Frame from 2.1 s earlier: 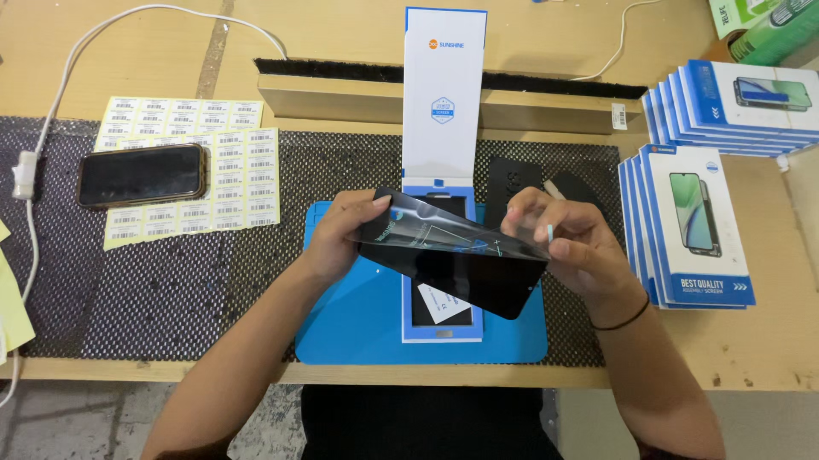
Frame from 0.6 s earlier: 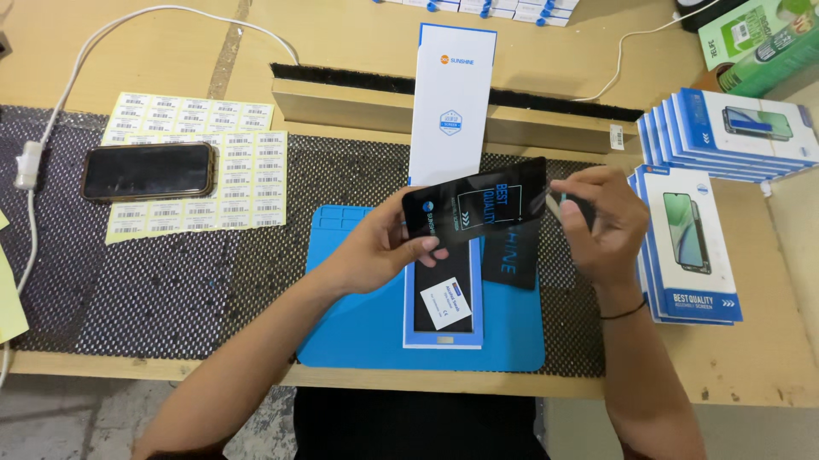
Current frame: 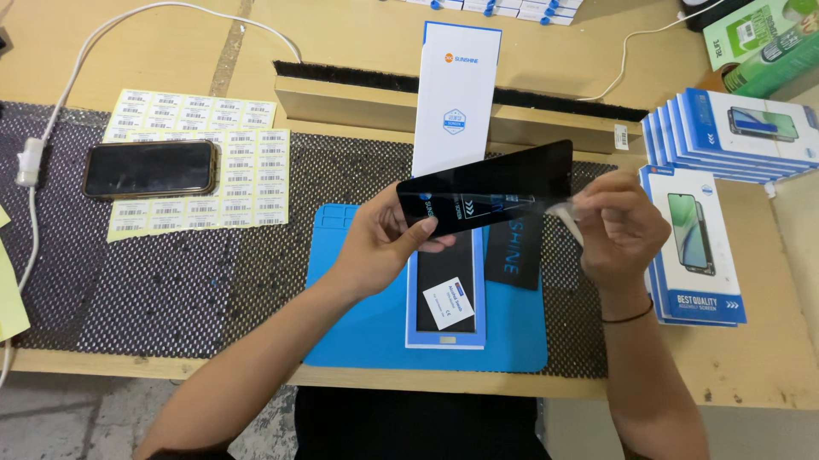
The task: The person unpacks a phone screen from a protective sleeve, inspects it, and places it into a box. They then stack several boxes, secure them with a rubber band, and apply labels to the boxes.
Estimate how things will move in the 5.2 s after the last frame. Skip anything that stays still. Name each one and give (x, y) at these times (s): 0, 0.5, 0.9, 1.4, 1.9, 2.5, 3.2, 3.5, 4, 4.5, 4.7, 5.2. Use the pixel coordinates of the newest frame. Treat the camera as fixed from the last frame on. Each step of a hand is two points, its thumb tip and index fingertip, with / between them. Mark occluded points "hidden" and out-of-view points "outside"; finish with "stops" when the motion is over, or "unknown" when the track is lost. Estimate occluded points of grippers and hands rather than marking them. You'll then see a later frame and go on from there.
phone screen with protective films: (485, 192) (489, 187) (490, 191) (487, 191) (476, 185) (471, 182) (550, 173) (527, 217) (513, 230) (506, 244) (503, 257) (499, 259)
open blue and white screen box: (449, 188) (449, 188) (449, 188) (449, 188) (449, 188) (449, 188) (449, 193) (412, 206) (386, 205) stops
left hand: (429, 230)/(437, 211) (435, 262)/(441, 209) (423, 248)/(429, 203) (413, 236)/(420, 188) (432, 227)/(432, 195) (433, 231)/(425, 196) (453, 274)/(444, 252) (426, 255)/(399, 259) (472, 239)/(467, 220) (483, 247)/(483, 225) (484, 260)/(478, 240) (498, 212)/(490, 203)
right hand: (576, 202)/(578, 208) (594, 246)/(606, 229) (589, 253)/(596, 260) (563, 271)/(569, 280) (572, 204)/(572, 211) (629, 170)/(641, 165) (572, 185)/(578, 146) (557, 222)/(563, 183) (558, 204)/(579, 188) (520, 240)/(530, 206) (520, 249)/(524, 218) (556, 220)/(595, 193)

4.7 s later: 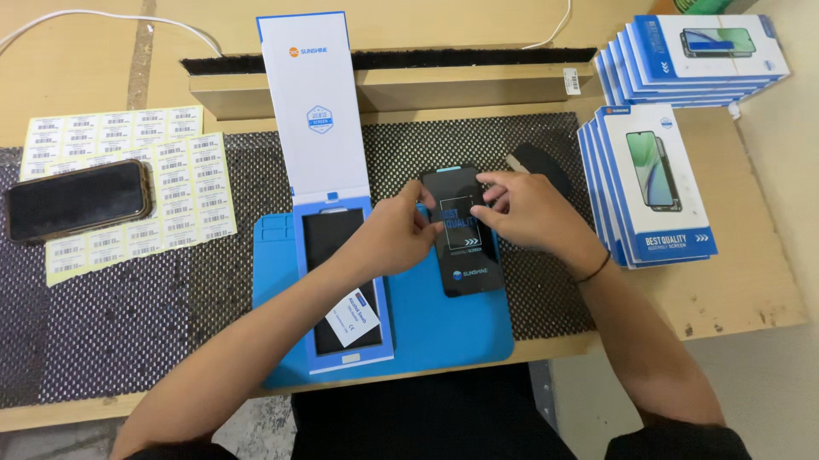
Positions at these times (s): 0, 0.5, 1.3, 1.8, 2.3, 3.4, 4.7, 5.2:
phone screen with protective films: (461, 231) (463, 232) (465, 235) (467, 236) (467, 234) (460, 227) (459, 231) (425, 209)
black squeegee with pale felt edge: (540, 167) (530, 164) (485, 294) (485, 296) (486, 296) (456, 201) (535, 145) (535, 145)
left hand: (442, 237)/(434, 217) (455, 183)/(446, 175) (457, 176)/(455, 176) (464, 164)/(459, 158) (458, 166)/(456, 164) (445, 276)/(454, 252) (439, 245)/(426, 220) (417, 201)/(429, 207)
right hand: (479, 219)/(480, 185) (515, 181)/(551, 146) (491, 319)/(472, 309) (490, 320)/(473, 309) (490, 319)/(473, 308) (461, 208)/(444, 209) (471, 182)/(477, 175) (485, 181)/(473, 160)

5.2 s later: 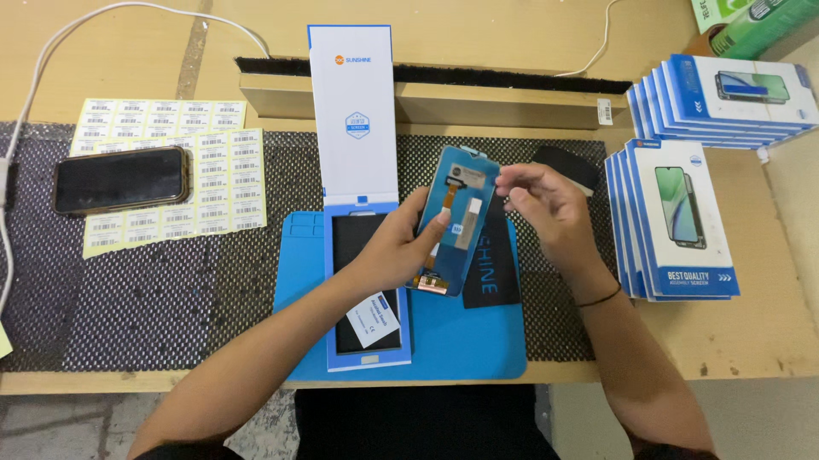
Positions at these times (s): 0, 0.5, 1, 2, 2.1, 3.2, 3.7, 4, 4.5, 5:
phone screen with protective films: (454, 221) (457, 222) (452, 228) (463, 232) (460, 233) (442, 182) (433, 171) (445, 169) (478, 150) (483, 149)
left hand: (449, 213)/(459, 220) (468, 238)/(458, 213) (476, 253)/(456, 214) (460, 251)/(467, 206) (473, 264)/(460, 214) (421, 213)/(432, 152) (401, 195)/(388, 130) (420, 214)/(440, 172) (474, 261)/(475, 256) (457, 252)/(477, 266)
right hand: (515, 200)/(504, 179) (474, 243)/(470, 218) (472, 251)/(467, 229) (465, 243)/(468, 209) (460, 246)/(464, 217) (486, 243)/(463, 225) (479, 252)/(498, 170) (474, 251)/(462, 213) (490, 240)/(489, 198) (492, 236)/(487, 195)

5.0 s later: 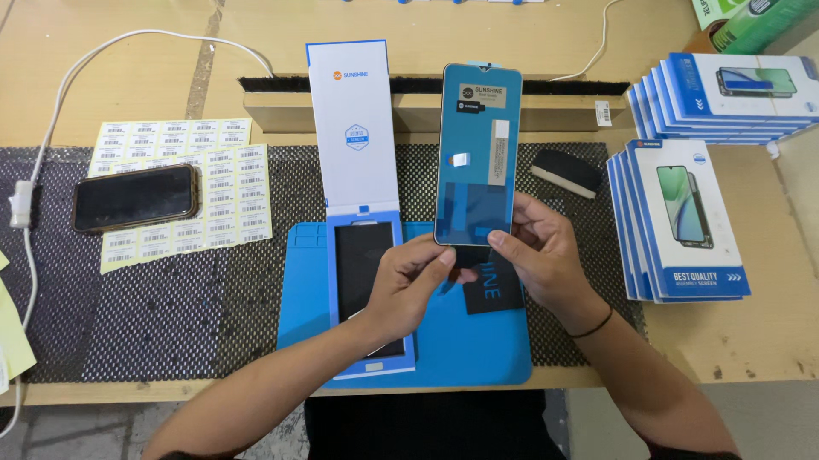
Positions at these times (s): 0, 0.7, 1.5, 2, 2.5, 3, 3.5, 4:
phone screen with protective films: (477, 156) (472, 163) (524, 128) (563, 109) (519, 129) (509, 135) (458, 181) (443, 239)
left hand: (454, 258)/(475, 271) (463, 268)/(459, 266) (473, 273)/(484, 255) (488, 303)/(490, 278) (499, 343)/(505, 336) (495, 345)/(500, 336) (464, 266)/(495, 265) (460, 268)/(468, 267)
right hand: (489, 241)/(484, 201) (480, 251)/(477, 215) (524, 216)/(523, 180) (561, 182)/(563, 149) (523, 199)/(521, 166) (516, 206)/(511, 173) (500, 223)/(473, 204) (495, 256)/(462, 268)

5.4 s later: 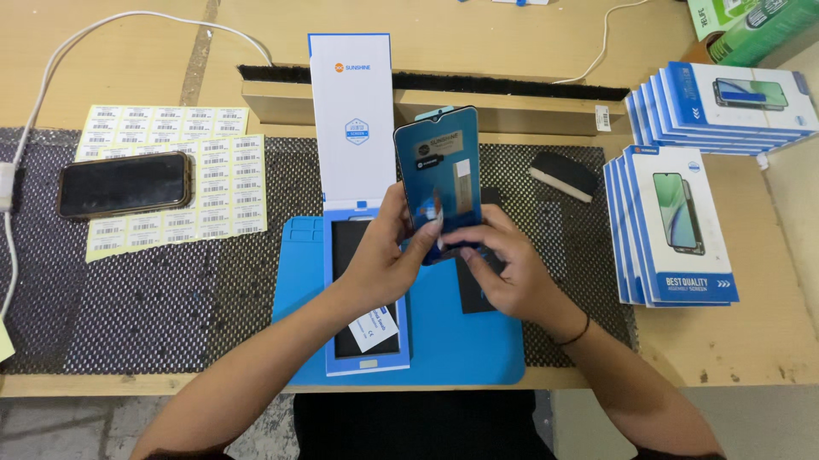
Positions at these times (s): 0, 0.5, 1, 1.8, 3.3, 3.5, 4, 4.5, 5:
phone screen with protective films: (439, 183) (435, 205) (429, 196) (454, 214) (465, 235) (467, 238) (455, 235) (462, 246) (470, 247)
left hand: (435, 229)/(438, 193) (424, 219)/(431, 183) (411, 211)/(423, 171) (433, 237)/(443, 195) (449, 245)/(470, 207) (443, 245)/(467, 204) (442, 241)/(451, 207) (469, 270)/(463, 225) (473, 286)/(470, 227)
right hand: (464, 257)/(442, 246) (453, 272)/(450, 247) (461, 270)/(474, 249) (452, 262)/(444, 241) (456, 267)/(521, 173) (450, 266)/(492, 180) (492, 255)/(473, 199) (498, 221)/(512, 190) (499, 217)/(500, 199)

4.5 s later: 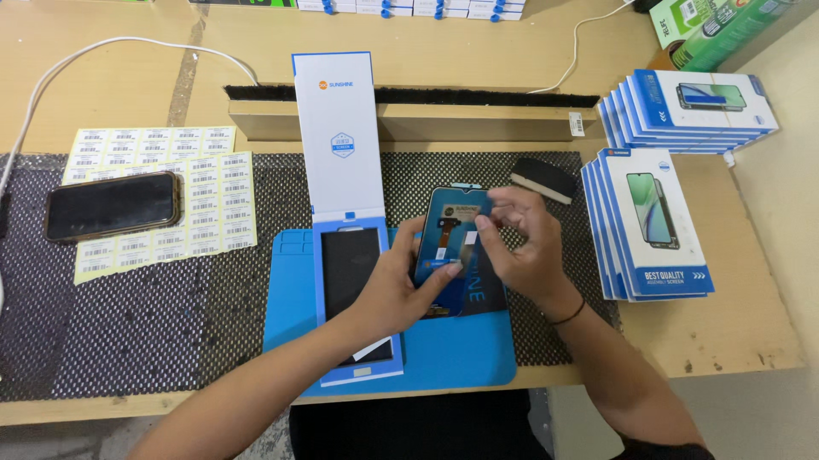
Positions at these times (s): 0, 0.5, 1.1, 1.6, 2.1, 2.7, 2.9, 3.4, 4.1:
phone screen with protective films: (449, 250) (456, 250) (454, 252) (451, 255) (436, 226) (451, 234) (452, 241) (453, 248) (450, 231)
small white barcode label: (576, 124) (576, 124) (576, 124) (576, 124) (576, 124) (580, 120) (581, 119) (585, 116) (447, 237)
left hand: (457, 273)/(448, 230) (461, 288)/(456, 231) (460, 285)/(456, 233) (455, 273)/(448, 225) (439, 268)/(436, 236) (436, 278)/(445, 274) (436, 280)/(449, 275) (420, 292)/(445, 285) (431, 271)/(448, 272)
right hand: (483, 225)/(494, 195) (483, 221)/(483, 203) (478, 224)/(484, 203) (471, 231)/(478, 228) (459, 323)/(439, 340) (541, 169)/(562, 133) (575, 143)/(571, 126) (580, 134)/(599, 149) (449, 244)/(457, 236)

